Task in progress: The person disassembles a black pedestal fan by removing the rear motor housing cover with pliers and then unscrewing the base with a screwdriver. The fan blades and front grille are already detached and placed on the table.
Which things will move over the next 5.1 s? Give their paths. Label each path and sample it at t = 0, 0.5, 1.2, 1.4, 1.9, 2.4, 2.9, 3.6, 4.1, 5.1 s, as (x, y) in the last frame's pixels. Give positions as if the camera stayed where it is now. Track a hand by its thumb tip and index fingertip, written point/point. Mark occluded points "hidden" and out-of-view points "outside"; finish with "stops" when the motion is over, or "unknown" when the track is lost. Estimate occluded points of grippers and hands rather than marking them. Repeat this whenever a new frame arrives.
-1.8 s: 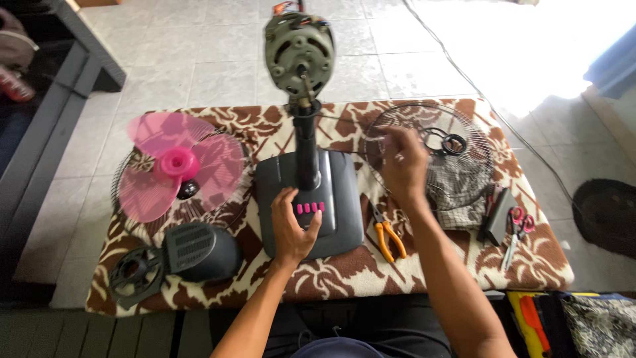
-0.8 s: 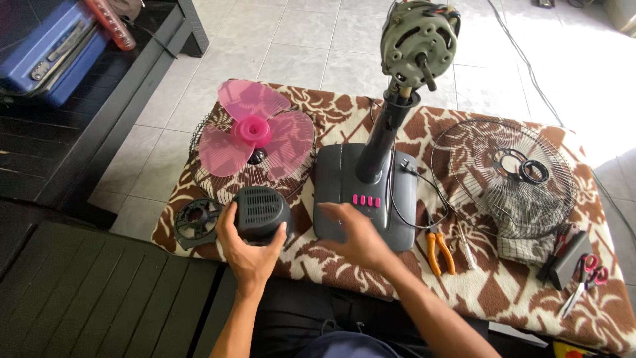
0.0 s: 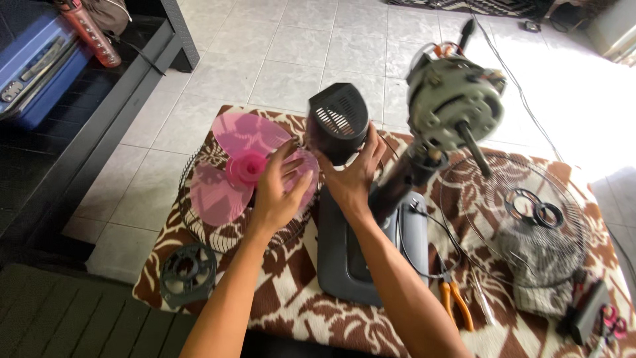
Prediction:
black vented motor cover: (337, 121) (329, 129) stops
black fan stand with base and motor: (390, 194) (390, 194) (382, 199) (381, 195) (380, 189) (380, 197) (377, 195) (382, 193) (410, 192) (396, 235)
black power cord: (427, 275) (427, 275) (450, 229) (448, 236) (436, 258) (510, 103) (439, 166) (448, 193) stops
left hand: (310, 172)/(294, 141) (310, 146)/(303, 124) (389, 222)/(368, 184) (413, 203)/(393, 173) (413, 195)/(398, 182) (399, 215)/(387, 188) (361, 241)/(348, 215) (351, 261)/(322, 233) (380, 288)/(344, 237) (409, 316)/(367, 259)
right hand: (319, 154)/(372, 123) (316, 153)/(357, 130) (438, 242)/(448, 233) (429, 264)/(435, 257) (438, 281)/(441, 276) (522, 129)/(523, 120) (468, 164)/(483, 151) (367, 192)/(395, 171) (400, 196)/(410, 175) (406, 214)/(388, 202)

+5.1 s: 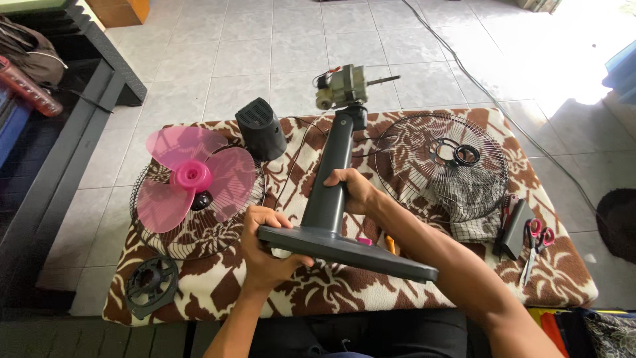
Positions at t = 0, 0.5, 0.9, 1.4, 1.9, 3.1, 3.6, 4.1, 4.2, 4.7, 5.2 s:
black fan stand with base and motor: (325, 204) (318, 193) (319, 187) (334, 204) (358, 206) (362, 205) (362, 202) (350, 203) stops
clear-handled screwdriver: (423, 243) (423, 243) (423, 243) (423, 243) (439, 252) (452, 235) (463, 239) (468, 239) (459, 229) (459, 224) (465, 236)
left hand: (315, 263)/(278, 225) (312, 226)/(282, 203) (314, 210)/(285, 195) (320, 226)/(295, 207) (349, 225)/(320, 215) (457, 208)/(450, 175) (454, 204)/(447, 175) (448, 205)/(442, 179) (445, 206)/(441, 181) (443, 205)/(446, 198) (443, 205)/(445, 200)
right hand: (328, 183)/(315, 177) (317, 181)/(303, 177) (320, 176)/(312, 192) (425, 205)/(423, 208) (438, 249)/(440, 243) (468, 256)/(460, 240) (465, 248)/(469, 232) (487, 242)/(452, 219) (480, 241)/(451, 218) (472, 236)/(471, 233) (497, 241)/(483, 234)

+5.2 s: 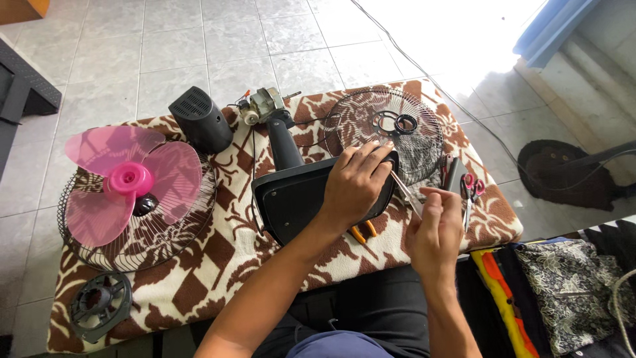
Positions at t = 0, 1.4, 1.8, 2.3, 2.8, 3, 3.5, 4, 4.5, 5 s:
clear-handled screwdriver: (408, 196) (416, 197) (413, 194) (408, 194) (407, 194) (415, 197) (420, 197) (415, 196) (416, 197) (422, 198)
right hand: (433, 195)/(422, 191) (424, 205)/(435, 204) (430, 203)/(440, 202) (416, 200)/(414, 219) (414, 201)/(412, 215) (415, 201)/(414, 206) (429, 201)/(453, 200) (434, 205)/(453, 199) (437, 204)/(449, 201) (435, 210)/(450, 205)

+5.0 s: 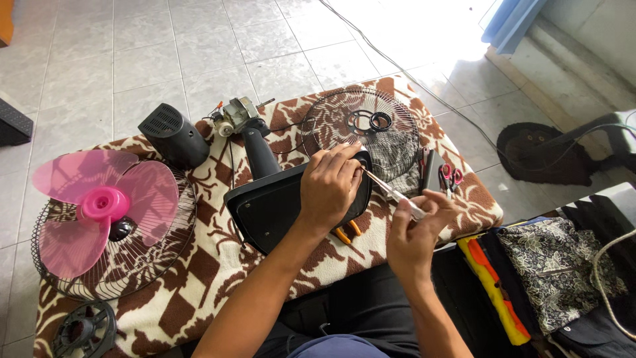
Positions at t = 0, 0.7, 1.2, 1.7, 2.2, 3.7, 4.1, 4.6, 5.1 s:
clear-handled screwdriver: (393, 194) (389, 197) (393, 194) (397, 195) (394, 195) (375, 235) (372, 236) (374, 240) (371, 234)
left hand: (360, 169)/(358, 165) (360, 169)/(358, 165) (361, 169)/(359, 165) (363, 170)/(360, 163) (361, 167)/(361, 162) (364, 226)/(369, 231) (361, 221)/(367, 222) (361, 219)/(364, 225) (367, 219)/(366, 227)
right hand: (406, 204)/(421, 197) (409, 198)/(416, 185) (410, 200)/(431, 186) (408, 198)/(438, 185) (410, 196)/(413, 188) (382, 244)/(375, 238) (375, 239)/(368, 234) (379, 235)/(371, 243) (369, 235)/(372, 223)

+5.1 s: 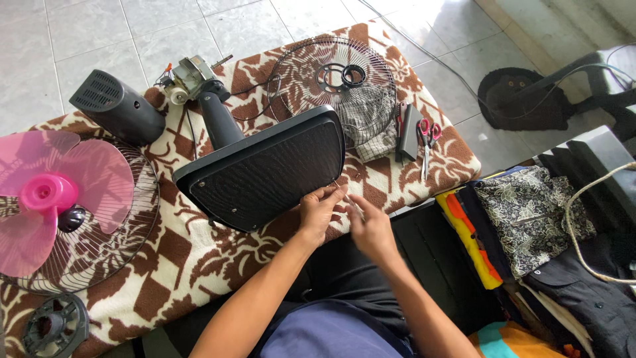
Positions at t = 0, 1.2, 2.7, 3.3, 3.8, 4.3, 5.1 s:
clear-handled screwdriver: (351, 203) (350, 204) (356, 207) (358, 211) (354, 204) (361, 209) (392, 199)
left hand: (346, 187)/(345, 195) (343, 186)/(342, 194) (350, 185)/(344, 192) (348, 188)/(351, 194) (345, 188)/(352, 191) (336, 181)/(343, 184) (364, 179)/(359, 187)
right hand: (348, 204)/(351, 191) (363, 207)/(356, 207) (358, 216)/(355, 214) (353, 219)/(358, 213) (361, 213)/(359, 206) (365, 218)/(365, 214) (397, 207)/(398, 203)

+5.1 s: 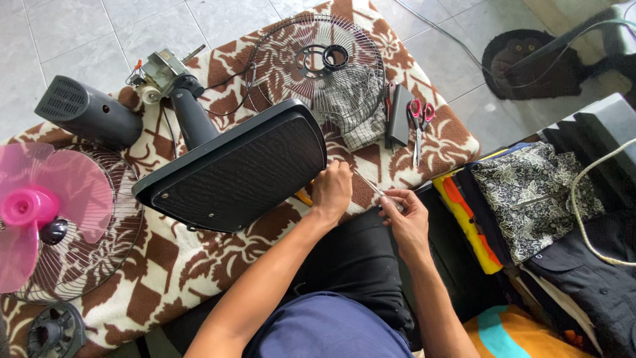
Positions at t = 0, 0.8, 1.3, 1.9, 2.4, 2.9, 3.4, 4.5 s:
black fan stand with base and motor: (222, 153) (222, 153) (211, 171) (191, 180) (170, 190) stops
clear-handled screwdriver: (378, 190) (210, 243) (168, 258) (166, 259) (160, 265) (142, 273) (147, 262) (177, 260)
left hand: (349, 169)/(344, 178) (154, 213)/(71, 202) (156, 219)/(105, 198) (156, 218)/(105, 196) (104, 256)/(89, 243) (164, 305)/(128, 333) (161, 301)/(161, 322) (162, 289)/(191, 299)
right hand: (383, 199)/(385, 194) (217, 259)/(212, 263) (178, 264)/(166, 272) (174, 265)/(163, 273) (166, 266)/(145, 271) (157, 277)/(145, 268) (157, 270)/(154, 272) (169, 243)/(172, 247)

